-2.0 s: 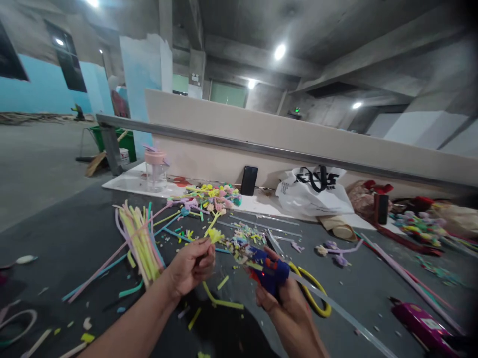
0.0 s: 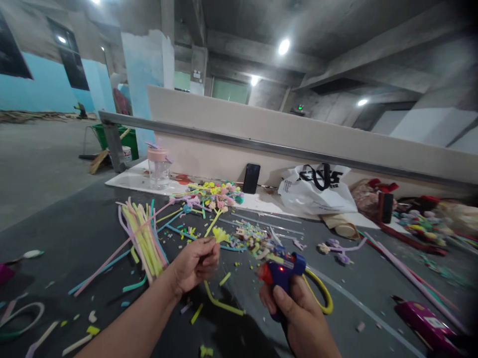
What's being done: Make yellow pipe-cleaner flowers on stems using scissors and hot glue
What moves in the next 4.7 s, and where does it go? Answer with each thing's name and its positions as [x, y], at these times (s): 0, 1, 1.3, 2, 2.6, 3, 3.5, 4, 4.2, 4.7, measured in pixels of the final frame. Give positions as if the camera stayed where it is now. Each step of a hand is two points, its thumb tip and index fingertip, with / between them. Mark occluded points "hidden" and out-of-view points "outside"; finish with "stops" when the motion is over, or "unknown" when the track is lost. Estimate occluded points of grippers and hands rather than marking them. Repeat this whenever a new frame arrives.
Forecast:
yellow pipe-cleaner flower on stem: [219, 237] [213, 235] [212, 235] [218, 241] [228, 255] [230, 258] [231, 261] [232, 260] [231, 252] [234, 249]
blue hot glue gun: [282, 271] [343, 300] [343, 301] [341, 305] stops
short yellow pipe-cleaner piece: [225, 278] [225, 278] [225, 278] [223, 276] [234, 259] [233, 261] [234, 265] [235, 264] hidden hidden
left hand: [217, 241]/[214, 253] [213, 239]/[209, 252] [210, 240]/[206, 251] [216, 245]/[211, 256] [225, 255]/[222, 268] [228, 257]/[224, 273] [230, 261]/[225, 278] [231, 262]/[224, 273] [228, 253]/[224, 266] [232, 254]/[227, 263]
right hand: [276, 283]/[266, 271] [345, 298]/[334, 294] unknown

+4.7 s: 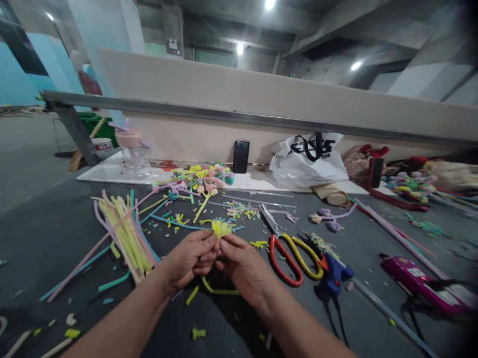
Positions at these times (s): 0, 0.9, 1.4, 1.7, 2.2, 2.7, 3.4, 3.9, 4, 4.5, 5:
yellow pipe-cleaner flower on stem: [220, 231] [222, 234] [224, 237] [224, 238] [229, 238] [224, 240] [225, 240] [228, 237] [227, 237] [227, 238] [225, 241]
left hand: [219, 237]/[215, 246] [222, 241]/[218, 257] [227, 245]/[223, 261] [229, 249]/[224, 262] [214, 234]/[215, 229] [216, 235]/[219, 239] [218, 236]/[221, 243] [223, 243]/[224, 243] [222, 242]/[223, 243] [221, 240]/[223, 246] [224, 243]/[225, 251]
right hand: [221, 243]/[219, 239] [221, 244]/[221, 250] [223, 244]/[226, 251] [223, 244]/[223, 253] [236, 238]/[232, 242] [234, 241]/[227, 242] [235, 244]/[228, 246] [232, 238]/[231, 245] [231, 238]/[230, 246] [232, 241]/[229, 248] [231, 243]/[226, 246]

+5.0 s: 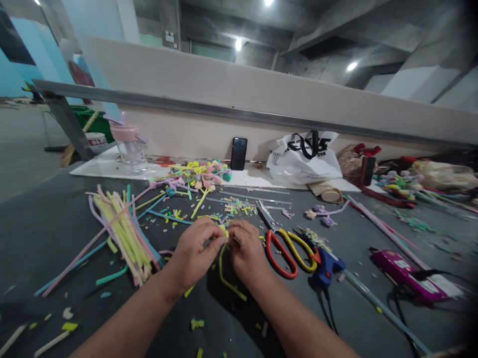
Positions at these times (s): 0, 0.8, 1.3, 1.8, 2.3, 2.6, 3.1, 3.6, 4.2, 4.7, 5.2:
yellow pipe-cleaner flower on stem: [224, 235] [224, 235] [232, 224] [233, 222] [235, 224] [236, 225] [220, 218] [223, 222] [226, 230] stops
left hand: [223, 236]/[224, 244] [213, 227]/[217, 230] [209, 223]/[212, 226] [220, 229]/[225, 229] [243, 232]/[242, 236] [244, 234]/[242, 236] [217, 225]/[217, 234] [222, 230]/[222, 241] [231, 237]/[226, 250] [232, 239]/[226, 247] [230, 234]/[229, 247]
right hand: [229, 237]/[224, 239] [222, 238]/[220, 244] [232, 232]/[229, 234] [231, 226]/[230, 233] [236, 232]/[236, 240] [238, 235]/[230, 239] [229, 229]/[222, 227] [228, 233]/[221, 228] [229, 241]/[226, 238] [231, 241]/[229, 242] [225, 234]/[228, 240]

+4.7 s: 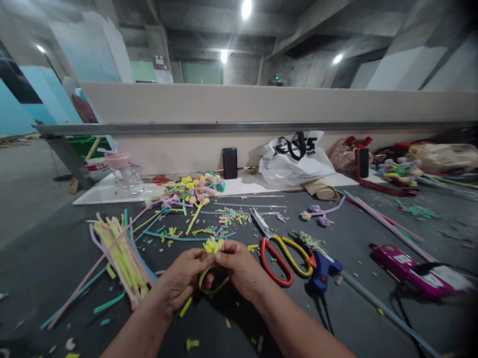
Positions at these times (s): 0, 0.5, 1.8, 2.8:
yellow pipe-cleaner flower on stem: [213, 248] [213, 244] [205, 240] [208, 245]
left hand: [218, 254]/[216, 262] [218, 248]/[218, 262] [207, 243]/[211, 253] [211, 254]/[210, 262]
right hand: [215, 256]/[215, 257] [213, 249]/[217, 254] [217, 248]/[217, 246] [322, 271]/[335, 281]

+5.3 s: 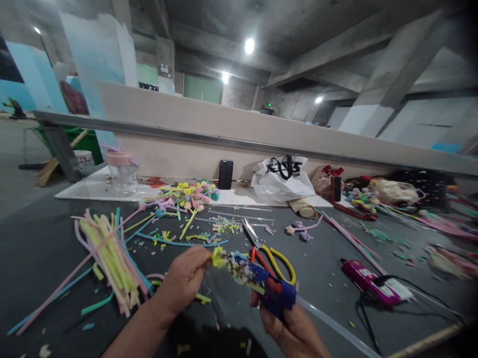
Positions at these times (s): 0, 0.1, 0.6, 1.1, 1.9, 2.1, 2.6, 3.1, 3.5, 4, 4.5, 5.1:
yellow pipe-cleaner flower on stem: [218, 259] [218, 259] [218, 258] [208, 244] [211, 246] [210, 246] [209, 245] [208, 245] [211, 248] [207, 246] [208, 245] [215, 255]
blue hot glue gun: [272, 288] [272, 289] [274, 286] [268, 284] [259, 282] [262, 282] [263, 279] [261, 279] [257, 280] [289, 276] [290, 267] [288, 266]
left hand: [206, 260]/[207, 275] [206, 260]/[208, 274] [207, 259]/[207, 274] [207, 249]/[208, 259] [205, 256]/[202, 273] [205, 254]/[204, 268] [208, 250]/[208, 260] [208, 251]/[208, 262] [211, 253]/[209, 264] [206, 255]/[202, 265] [211, 255]/[207, 263] [215, 257]/[215, 270]

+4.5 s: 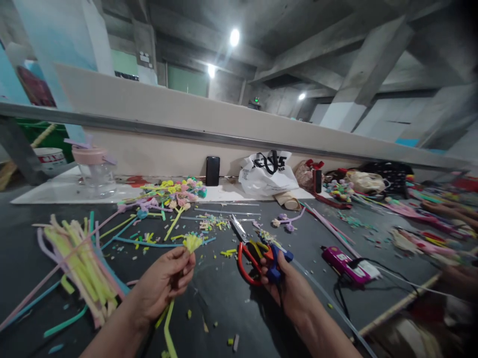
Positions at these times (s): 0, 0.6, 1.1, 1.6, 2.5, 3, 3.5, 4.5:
yellow pipe-cleaner flower on stem: [192, 245] [199, 254] [194, 243] [195, 241] [196, 257] [198, 245] [200, 240] [195, 243]
left hand: [195, 255]/[192, 263] [199, 256]/[200, 269] [193, 249]/[193, 259] [191, 249]/[190, 262] [196, 260]/[190, 268] [197, 251]/[195, 263] [197, 248]/[204, 248] [197, 249]/[207, 251]
right hand: [274, 252]/[266, 257] [274, 249]/[269, 266] [207, 255]/[209, 243] [192, 251]/[188, 252] [195, 268]/[199, 265] [196, 255]/[196, 256] [199, 246]/[204, 256] [196, 252]/[199, 260]

